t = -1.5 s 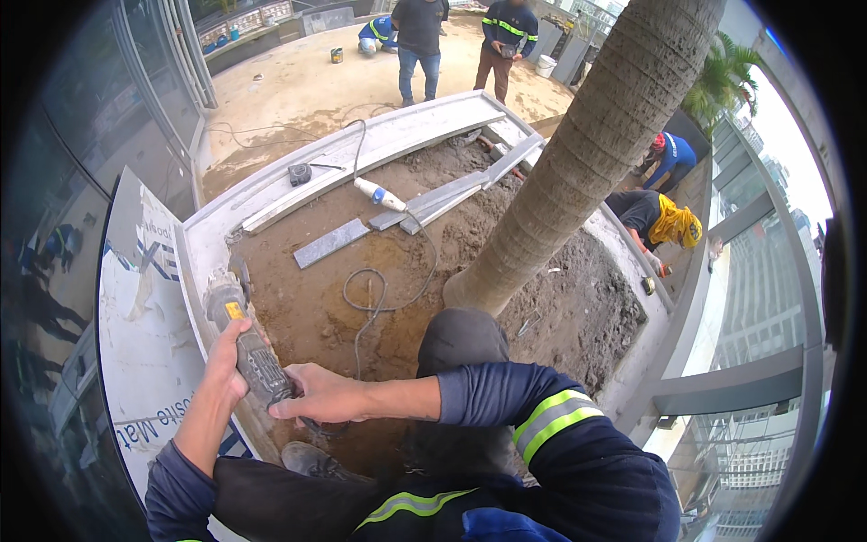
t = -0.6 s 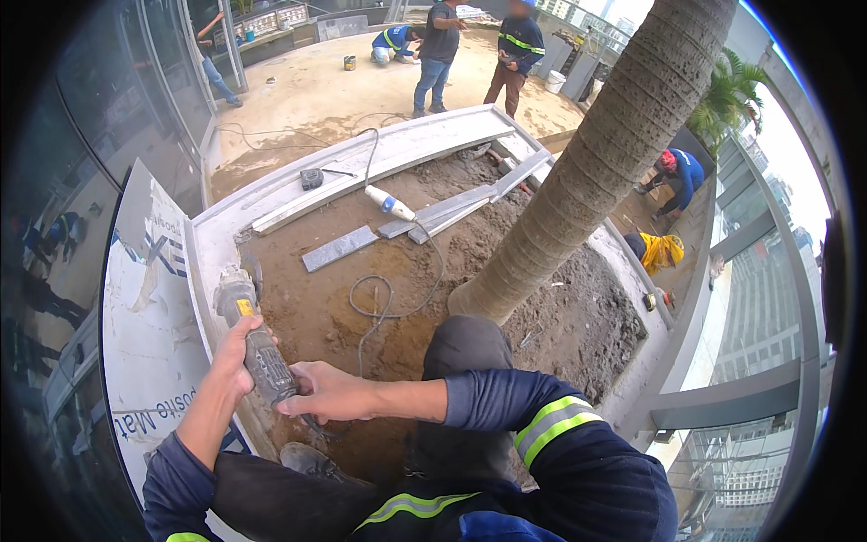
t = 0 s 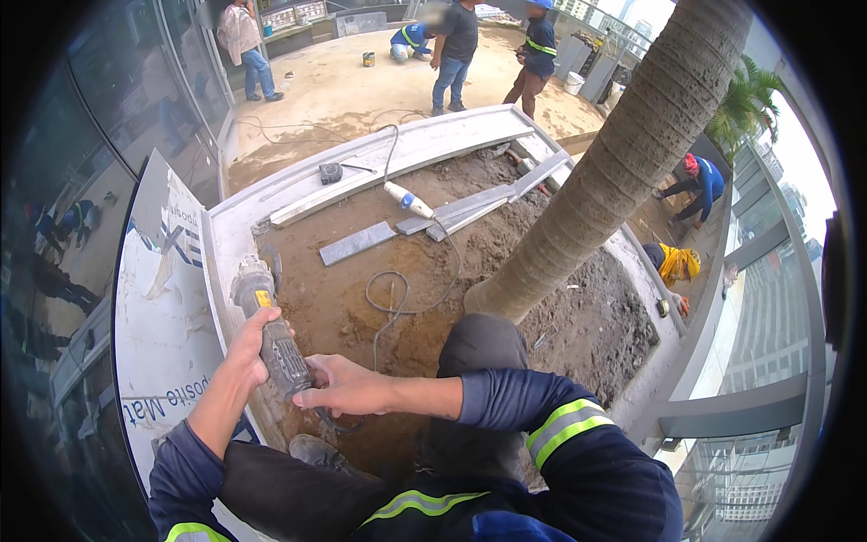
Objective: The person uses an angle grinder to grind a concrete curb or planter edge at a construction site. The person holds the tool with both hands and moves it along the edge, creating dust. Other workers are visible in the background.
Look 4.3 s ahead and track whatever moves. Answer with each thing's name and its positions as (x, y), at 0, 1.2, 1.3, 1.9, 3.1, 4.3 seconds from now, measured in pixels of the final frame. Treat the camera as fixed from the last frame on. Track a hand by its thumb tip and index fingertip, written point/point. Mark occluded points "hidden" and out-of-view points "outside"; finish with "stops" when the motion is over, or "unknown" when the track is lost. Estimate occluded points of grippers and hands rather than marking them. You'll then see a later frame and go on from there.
dusty grey corded angle grinder: (270, 325) (270, 331) (269, 331) (275, 330) (228, 277) (239, 304)
left hand: (275, 308)/(276, 313) (273, 318)/(278, 324) (273, 319)/(278, 324) (282, 317)/(284, 323) (250, 286)/(239, 272) (253, 309)/(253, 302)
right hand: (294, 400)/(290, 383) (334, 304)/(378, 227) (331, 307)/(373, 230) (322, 324)/(354, 245) (253, 367)/(249, 300) (269, 381)/(282, 308)

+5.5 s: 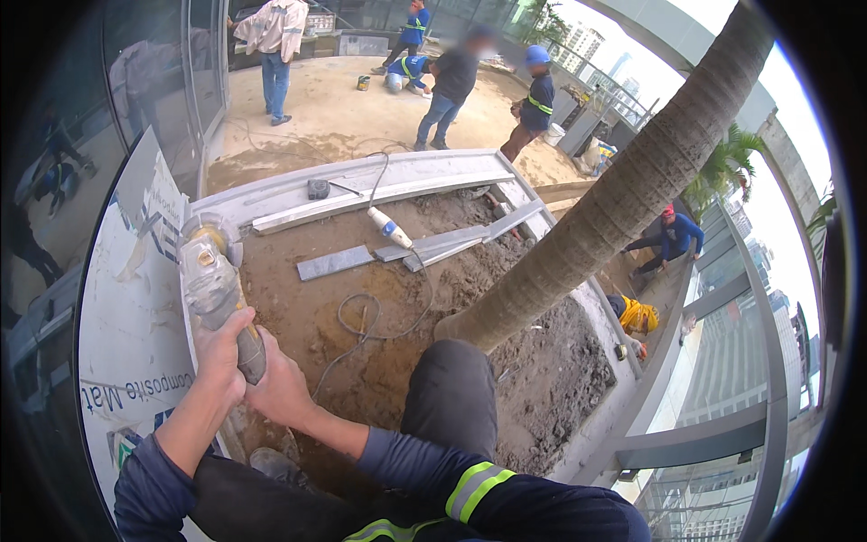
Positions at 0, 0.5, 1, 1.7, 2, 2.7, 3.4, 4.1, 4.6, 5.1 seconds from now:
dusty grey corded angle grinder: (224, 302) (220, 302) (214, 307) (227, 299) (264, 297) (255, 353) (225, 301) (193, 334) (245, 268) (320, 268)
left hand: (246, 312)/(237, 306) (247, 310)/(238, 307) (245, 317)/(233, 308) (250, 319)/(243, 305) (210, 389)/(191, 370) (222, 428)/(205, 426) (223, 416)/(205, 413) (208, 421)/(190, 414) (238, 327)/(237, 311) (339, 322)/(325, 308)
right hand: (237, 376)/(262, 325) (235, 374)/(261, 327) (231, 383)/(257, 351) (243, 376)/(251, 345) (269, 358)/(277, 338) (264, 403)/(280, 389) (233, 365)/(251, 347) (227, 405)/(236, 376) (260, 360)/(271, 329) (298, 335)/(313, 312)

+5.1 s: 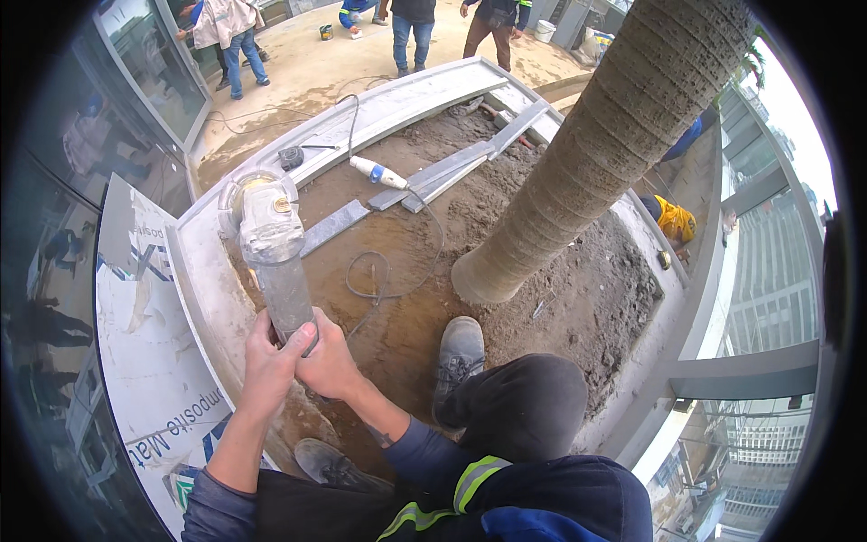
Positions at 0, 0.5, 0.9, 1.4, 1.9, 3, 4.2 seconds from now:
dusty grey corded angle grinder: (278, 267) (224, 306) (223, 304) (220, 296) (223, 302) (231, 298) (226, 306)
left hand: (310, 325)/(297, 307) (268, 341)/(253, 321) (269, 340)/(254, 320) (263, 334)/(251, 315) (230, 328)/(243, 310) (208, 322)/(261, 317) unknown
right hand: (277, 348)/(289, 313) (250, 379)/(259, 343) (253, 383)/(260, 345) (250, 382)/(258, 342) (253, 395)/(244, 359) (256, 396)/(248, 354) (248, 396)/(238, 348)

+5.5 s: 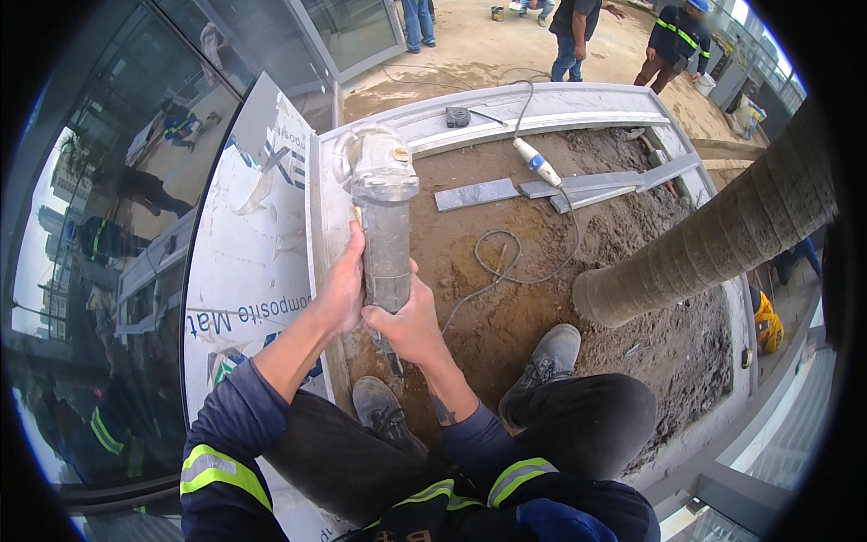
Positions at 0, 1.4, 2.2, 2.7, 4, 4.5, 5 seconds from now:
dusty grey corded angle grinder: (383, 217) (384, 218) (385, 219) (376, 200) (231, 287) (241, 280) (240, 288)
right hand: (368, 310)/(372, 266) (369, 309)/(374, 269) (369, 304)/(377, 276) (372, 303)/(376, 276) (322, 413)/(312, 347) (322, 418)/(315, 349) (325, 423)/(312, 354)

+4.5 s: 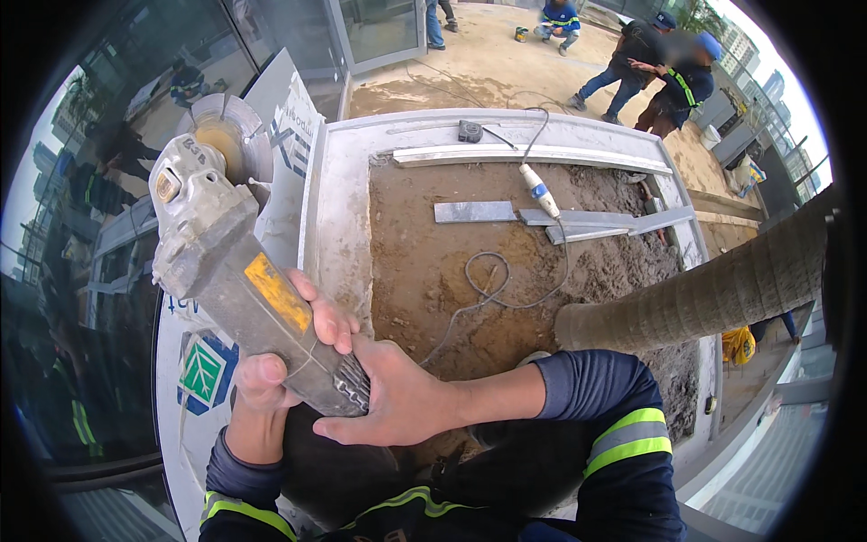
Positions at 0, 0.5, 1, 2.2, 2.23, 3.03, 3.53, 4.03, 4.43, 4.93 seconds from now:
dusty grey corded angle grinder: (251, 271) (248, 280) (252, 281) (254, 288) (254, 288) (256, 281) stops

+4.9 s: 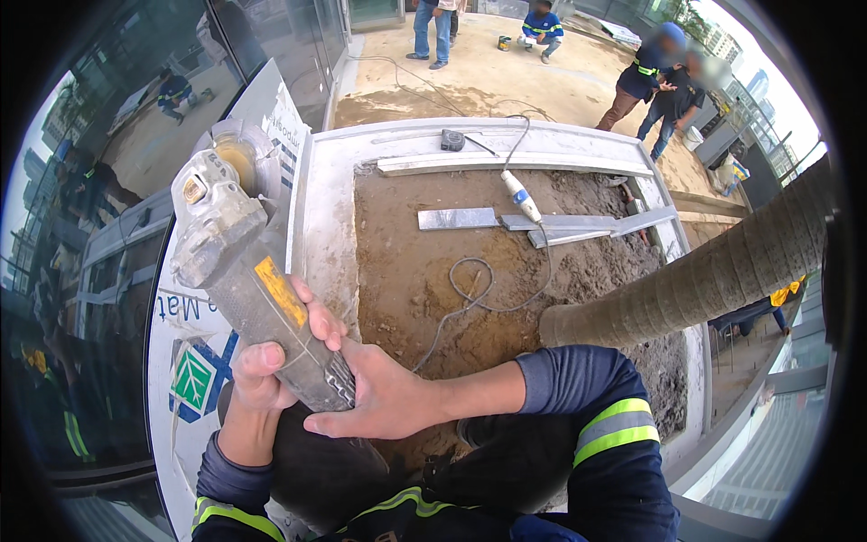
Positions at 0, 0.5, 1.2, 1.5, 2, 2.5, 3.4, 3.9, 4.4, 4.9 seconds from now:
left hand: (270, 355)/(302, 283) (267, 361)/(297, 287) (259, 354)/(290, 291) (253, 354)/(287, 291) (262, 355)/(290, 290) (266, 360)/(295, 293) (266, 357)/(294, 290) (262, 352)/(290, 291) (265, 355)/(291, 294) (266, 359)/(294, 289)

